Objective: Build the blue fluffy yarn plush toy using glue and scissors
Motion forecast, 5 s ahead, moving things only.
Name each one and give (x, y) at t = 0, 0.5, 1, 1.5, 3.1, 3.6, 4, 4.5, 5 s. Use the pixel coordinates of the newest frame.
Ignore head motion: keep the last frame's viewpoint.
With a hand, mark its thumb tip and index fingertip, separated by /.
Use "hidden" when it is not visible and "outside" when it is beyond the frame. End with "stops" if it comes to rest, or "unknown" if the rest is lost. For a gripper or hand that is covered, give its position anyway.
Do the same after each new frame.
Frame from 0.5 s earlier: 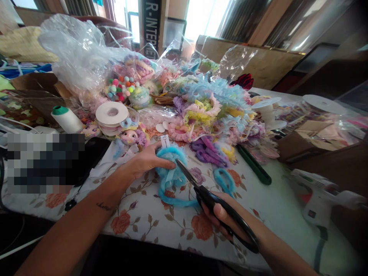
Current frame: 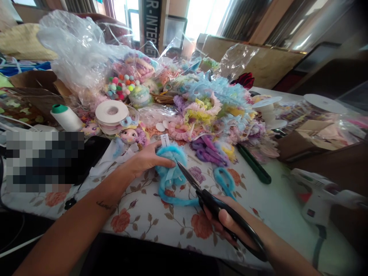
right hand: (216, 209)/(211, 219) (213, 206)/(210, 218) (212, 203)/(210, 218) (210, 203)/(208, 218) (200, 205)/(207, 217) (197, 205)/(206, 219) (201, 203)/(208, 217) (204, 201)/(212, 215) (199, 201)/(209, 217)

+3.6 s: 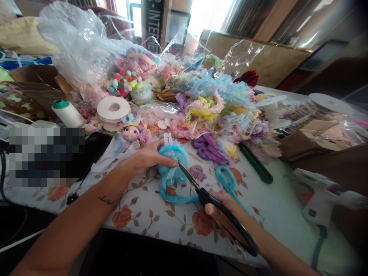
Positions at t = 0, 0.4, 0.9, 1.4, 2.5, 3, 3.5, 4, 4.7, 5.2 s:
blue fluffy plush toy: hidden (174, 165) (173, 164) (173, 164) (174, 166) (174, 167) (171, 149) (172, 150) (175, 152) (175, 153)
long blue fluffy yarn strand: (225, 183) (225, 183) (225, 183) (225, 183) (225, 183) (225, 183) (217, 202) (219, 200) (221, 198) (242, 212)
black-handled scissors: (214, 203) (215, 204) (214, 202) (211, 202) (213, 202) (212, 200) (250, 185) stops
right hand: (200, 203)/(208, 217) (203, 200)/(209, 215) (206, 199)/(213, 213) (202, 198)/(210, 215) (202, 198)/(210, 210) (201, 196)/(213, 208) (237, 180)/(248, 190) (215, 170)/(216, 173) (217, 154)/(226, 154) unknown

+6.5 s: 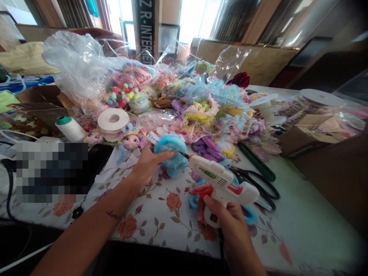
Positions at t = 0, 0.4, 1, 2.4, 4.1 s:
white hot glue gun: (219, 186) (213, 184) stops
right hand: (200, 193)/(192, 186) (195, 187)/(190, 194) (195, 186)/(191, 194) (196, 186)/(193, 197) (196, 187)/(193, 200)

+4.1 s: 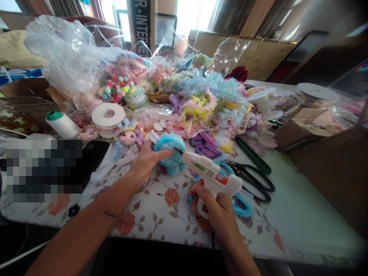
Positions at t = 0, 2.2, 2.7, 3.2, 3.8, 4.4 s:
blue fluffy plush toy: hidden (170, 152) (173, 156) (179, 167) stops
white hot glue gun: (210, 178) (322, 181) (334, 180) stops
right hand: (194, 182)/(191, 194) (294, 177)/(305, 189) (272, 176)/(274, 176) (188, 156)/(186, 150) (187, 159)/(188, 149) (186, 160)/(187, 149)

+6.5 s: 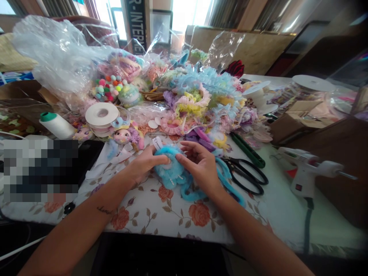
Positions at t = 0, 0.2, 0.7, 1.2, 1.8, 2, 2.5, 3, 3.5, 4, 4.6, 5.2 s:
left hand: (174, 159)/(170, 153) (169, 148)/(169, 153) (177, 162)/(171, 150) (174, 161)/(172, 152) (172, 149)/(171, 151) (174, 153)/(173, 151) (177, 155)/(174, 149) (176, 154)/(172, 150) (177, 161)/(174, 150) (175, 157)/(171, 153) (176, 158)/(171, 152) (178, 163)/(173, 153)
right hand: (175, 154)/(179, 144) (177, 152)/(180, 144) (177, 152)/(180, 144) (176, 154)/(179, 144) (181, 149)/(182, 143) (181, 149)/(182, 143) (179, 150)/(180, 144) (179, 150)/(180, 144) (177, 155)/(178, 145) stops

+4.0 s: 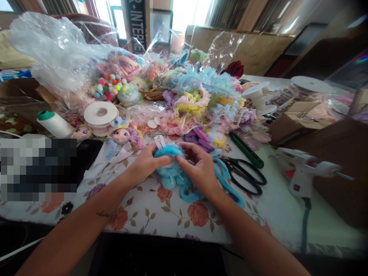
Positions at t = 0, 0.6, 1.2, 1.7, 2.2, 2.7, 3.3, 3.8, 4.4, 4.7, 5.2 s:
left hand: (175, 156)/(171, 153) (175, 157)/(170, 152) (177, 163)/(172, 153) (175, 155)/(171, 153) (173, 154)/(172, 155) (171, 147)/(168, 153) (175, 149)/(171, 152) (174, 158)/(171, 151) (177, 162)/(175, 148) (177, 163)/(174, 148) (180, 170)/(179, 150)
right hand: (176, 156)/(177, 146) (177, 154)/(178, 145) (175, 156)/(176, 145) (176, 156)/(177, 146) (176, 154)/(178, 146) (178, 150)/(178, 145) (175, 155)/(177, 144) (177, 153)/(175, 144) (180, 146)/(178, 144) (171, 155)/(177, 143) (174, 150)/(177, 145)

